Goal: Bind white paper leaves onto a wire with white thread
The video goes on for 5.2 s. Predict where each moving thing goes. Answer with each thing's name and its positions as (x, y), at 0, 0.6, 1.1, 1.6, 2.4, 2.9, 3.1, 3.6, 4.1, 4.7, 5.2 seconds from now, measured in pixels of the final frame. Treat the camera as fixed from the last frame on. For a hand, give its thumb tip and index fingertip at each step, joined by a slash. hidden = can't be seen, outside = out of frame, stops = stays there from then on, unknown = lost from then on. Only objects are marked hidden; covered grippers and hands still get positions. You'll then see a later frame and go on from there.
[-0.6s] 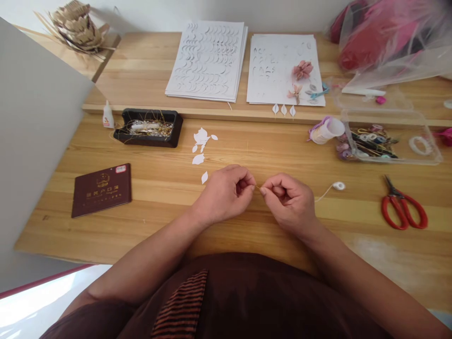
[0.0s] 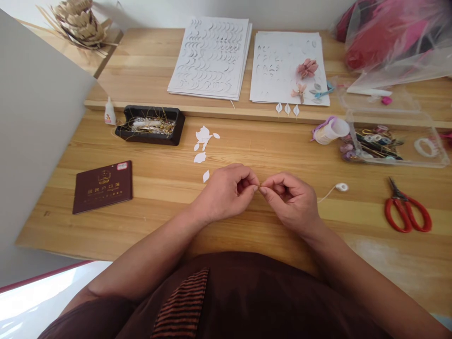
thin gold wire with white thread: (259, 186) (260, 187) (260, 190) (259, 187) (266, 180) (263, 182) (261, 183) (261, 184) (260, 183) (265, 180) (259, 183)
left hand: (252, 188)/(254, 191) (252, 186)/(255, 190) (251, 189)/(257, 193) (250, 187)/(255, 189) (233, 164)/(238, 165) (253, 181)/(258, 182) (251, 183)/(257, 185) (250, 183)/(256, 187) (251, 183)/(257, 186) (234, 167)/(238, 168) (249, 181)/(252, 184)
right hand: (262, 188)/(264, 190) (263, 189)/(265, 190) (263, 192)/(266, 195) (263, 188)/(264, 188) (272, 183)/(275, 187) (269, 185)/(271, 189) (267, 185)/(270, 189) (268, 187)/(270, 191) (265, 186)/(266, 189) (273, 181)/(275, 189) (268, 184)/(269, 191)

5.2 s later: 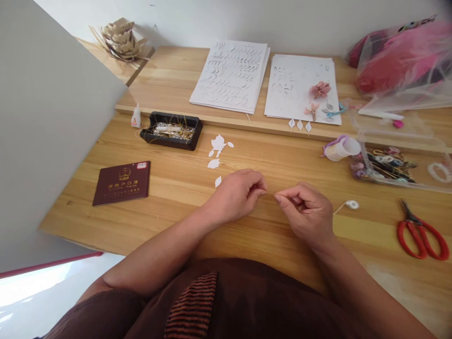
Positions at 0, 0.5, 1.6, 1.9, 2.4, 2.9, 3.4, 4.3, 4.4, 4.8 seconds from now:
thin gold wire with white thread: (270, 193) (272, 190) (271, 194) (271, 193) (279, 181) (277, 181) (274, 182) stops
white paper leaf: hidden hidden hidden hidden (223, 197) (223, 197) (222, 202) (222, 204) (222, 203) (215, 220)
left hand: (261, 190)/(264, 193) (259, 188)/(261, 192) (264, 193)/(266, 196) (260, 190)/(260, 193) (243, 163)/(237, 172) (222, 195)/(222, 194) (220, 200)/(220, 202) (220, 201)/(218, 198) (221, 202)/(219, 198) (215, 217)/(209, 208)
right hand: (279, 195)/(280, 201) (281, 193)/(280, 189) (274, 197)/(273, 195) (279, 194)/(278, 197) (287, 183)/(288, 183) (283, 183)/(284, 183) (281, 184)/(281, 184) stops

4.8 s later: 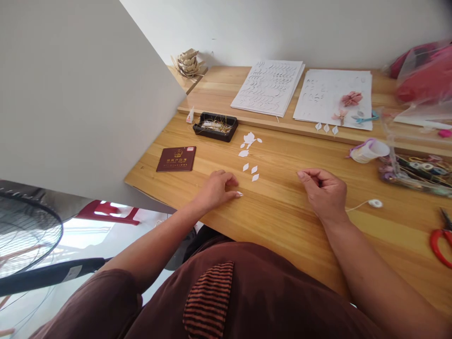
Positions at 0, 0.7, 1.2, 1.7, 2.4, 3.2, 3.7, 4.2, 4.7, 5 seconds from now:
thin gold wire with white thread: (292, 171) (290, 170) (293, 170) (307, 168) (302, 170) stops
white paper leaf: (239, 194) (203, 219) (198, 217) (317, 161) (302, 169) (302, 172) (302, 168) (301, 173) stops
left hand: (238, 195)/(235, 187) (206, 215)/(187, 217) (204, 214)/(194, 209) (322, 163)/(301, 164) (304, 170)/(297, 169) (302, 174)/(292, 176) stops
right hand: (298, 173)/(298, 174) (298, 171)/(296, 171) (299, 172)/(296, 173) (312, 168)/(308, 172) (304, 173)/(301, 175) (305, 173)/(301, 176) (308, 172)/(303, 175) stops

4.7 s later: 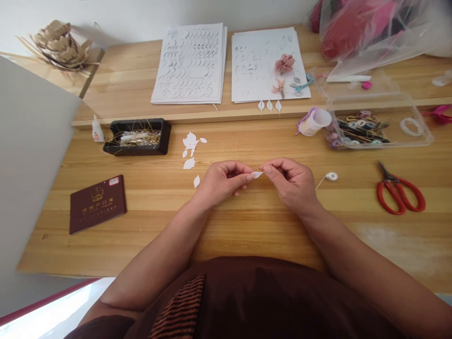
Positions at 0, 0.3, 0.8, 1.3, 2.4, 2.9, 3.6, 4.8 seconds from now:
left hand: (258, 175)/(252, 176) (257, 173)/(250, 174) (254, 171)/(246, 173) (256, 172)/(247, 173) (258, 174)/(249, 175) (258, 174)/(250, 176) (250, 163)/(251, 162) (230, 147)/(234, 170)
right hand: (264, 168)/(262, 172) (265, 167)/(262, 173) (263, 168)/(260, 168) (262, 171)/(262, 174) (258, 176)/(260, 176) (258, 176)/(258, 173) (262, 170)/(264, 174) (263, 167)/(264, 173)

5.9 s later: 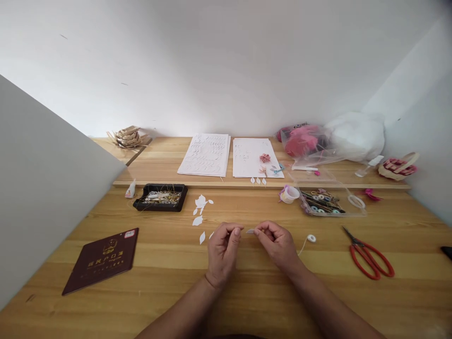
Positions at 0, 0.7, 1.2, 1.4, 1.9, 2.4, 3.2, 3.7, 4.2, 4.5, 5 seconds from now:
left hand: (238, 228)/(241, 230) (248, 232)/(252, 229) (252, 236)/(253, 236) (253, 236)/(252, 237) (249, 233)/(246, 236) (248, 232)/(244, 236) (250, 235)/(247, 238) (253, 237)/(250, 240) (247, 228)/(250, 235) stops

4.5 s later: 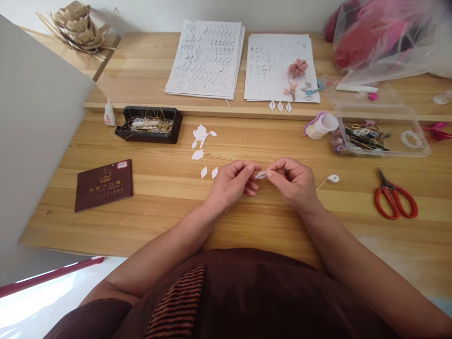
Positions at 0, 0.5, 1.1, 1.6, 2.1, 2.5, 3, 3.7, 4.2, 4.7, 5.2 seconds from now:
left hand: (257, 165)/(260, 169) (257, 164)/(260, 168) (258, 161)/(261, 173) (258, 164)/(261, 171) (257, 165)/(262, 174) (257, 163)/(261, 171) (259, 165)/(262, 169) (258, 164)/(261, 179) (257, 167)/(263, 173) (256, 170)/(262, 170) (250, 165)/(256, 162)

